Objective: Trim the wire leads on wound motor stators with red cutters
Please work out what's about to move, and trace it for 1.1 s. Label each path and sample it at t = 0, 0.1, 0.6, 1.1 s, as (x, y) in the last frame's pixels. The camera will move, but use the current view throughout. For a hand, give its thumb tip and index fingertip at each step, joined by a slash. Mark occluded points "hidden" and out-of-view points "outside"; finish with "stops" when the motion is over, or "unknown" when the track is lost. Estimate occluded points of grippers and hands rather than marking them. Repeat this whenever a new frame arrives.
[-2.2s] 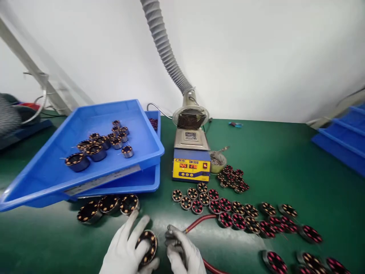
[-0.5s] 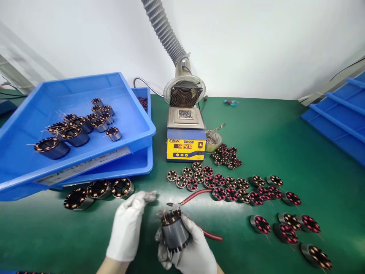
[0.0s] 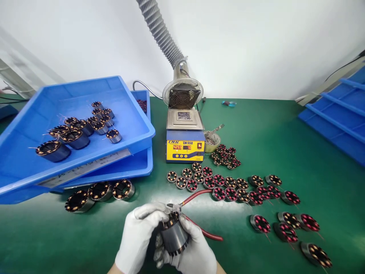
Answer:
large copper-wound motor stator: (173, 234) (174, 235) (167, 235) (161, 234)
left hand: (162, 211)/(162, 212) (151, 198)/(150, 196) (136, 205)/(142, 189) (150, 210)/(146, 197)
right hand: (180, 216)/(160, 221) (180, 217)/(156, 224) (153, 246)/(161, 215) (150, 240)/(160, 231)

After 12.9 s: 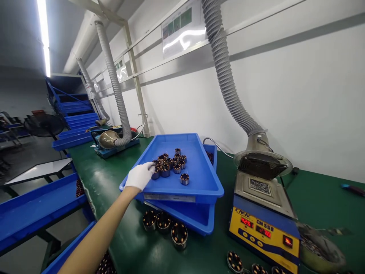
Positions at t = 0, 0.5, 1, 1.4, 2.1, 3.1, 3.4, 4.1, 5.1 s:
large copper-wound motor stator: (164, 222) (162, 228) outside outside outside outside outside stops
left hand: (153, 170)/(155, 169) (158, 238)/(160, 233) outside outside outside outside outside outside outside

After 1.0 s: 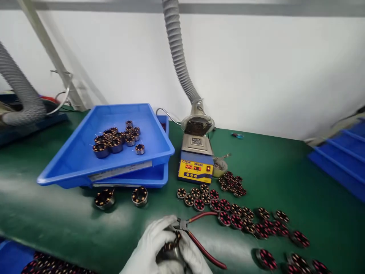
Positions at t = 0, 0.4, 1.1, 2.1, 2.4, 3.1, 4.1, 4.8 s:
large copper-wound motor stator: (170, 251) (179, 252) (186, 243) (175, 246) (171, 244) stops
left hand: (176, 259)/(174, 238) (170, 219)/(175, 227) (170, 219)/(171, 215) (163, 213)/(162, 212) (175, 215)/(175, 215) (171, 223)/(165, 225) (166, 224)/(168, 227) (166, 209)/(168, 213)

